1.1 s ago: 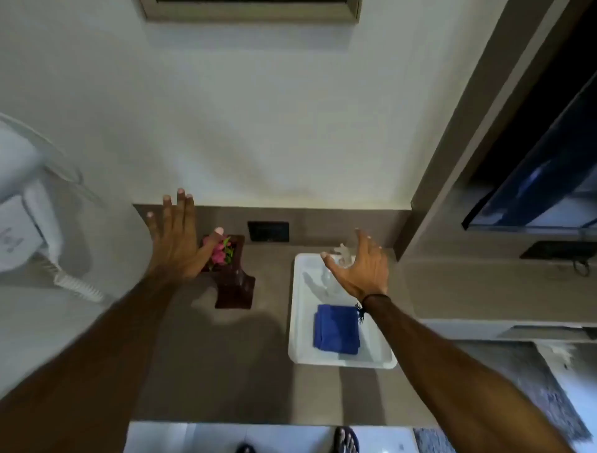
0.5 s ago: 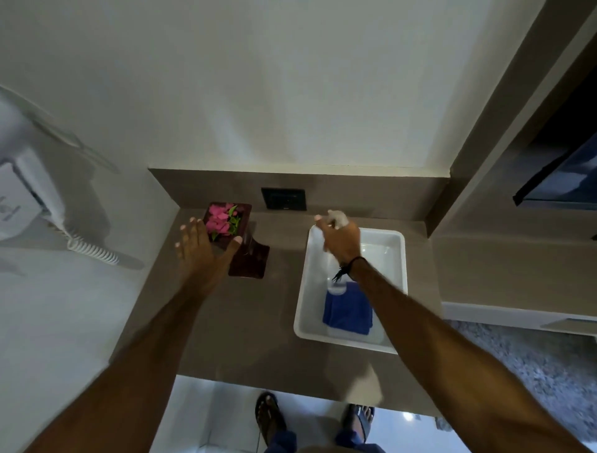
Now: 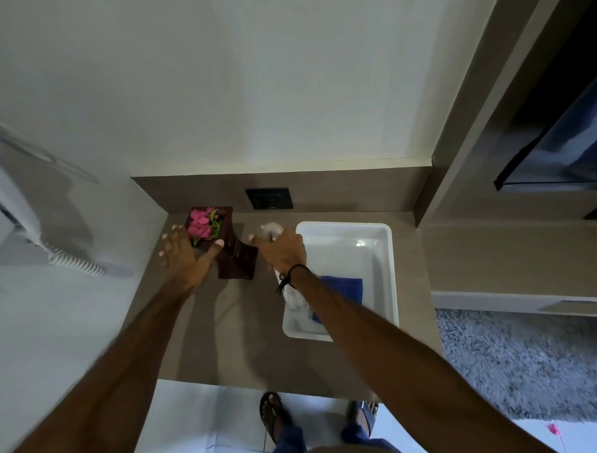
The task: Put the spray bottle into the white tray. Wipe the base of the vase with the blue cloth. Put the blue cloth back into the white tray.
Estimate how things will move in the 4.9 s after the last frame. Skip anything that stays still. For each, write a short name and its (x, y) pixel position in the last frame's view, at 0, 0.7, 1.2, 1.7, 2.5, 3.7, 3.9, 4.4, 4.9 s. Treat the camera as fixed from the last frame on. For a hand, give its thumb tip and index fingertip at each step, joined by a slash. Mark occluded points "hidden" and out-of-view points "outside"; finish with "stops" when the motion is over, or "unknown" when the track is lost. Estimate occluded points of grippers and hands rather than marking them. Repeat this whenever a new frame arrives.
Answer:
clear spray bottle: (284, 266) (350, 230) (349, 237) stops
blue cloth: (340, 294) (340, 294) (336, 303) (276, 231) (239, 241) (249, 247) (244, 250) (254, 230) (334, 297)
left hand: (219, 241)/(183, 225) (219, 242)/(181, 224) (220, 242)/(179, 227) (219, 241)/(182, 225) (219, 241)/(179, 226) (221, 243)/(179, 227) (220, 243)/(180, 227) (213, 230)/(189, 216) (317, 305)/(310, 289)
right hand: (249, 234)/(265, 241) (330, 224)/(344, 213) (334, 311)/(347, 284) (273, 240)/(282, 235) (235, 250)/(235, 253) (248, 264)/(251, 257) (246, 260)/(247, 261) (257, 230)/(257, 223) (337, 299)/(350, 301)

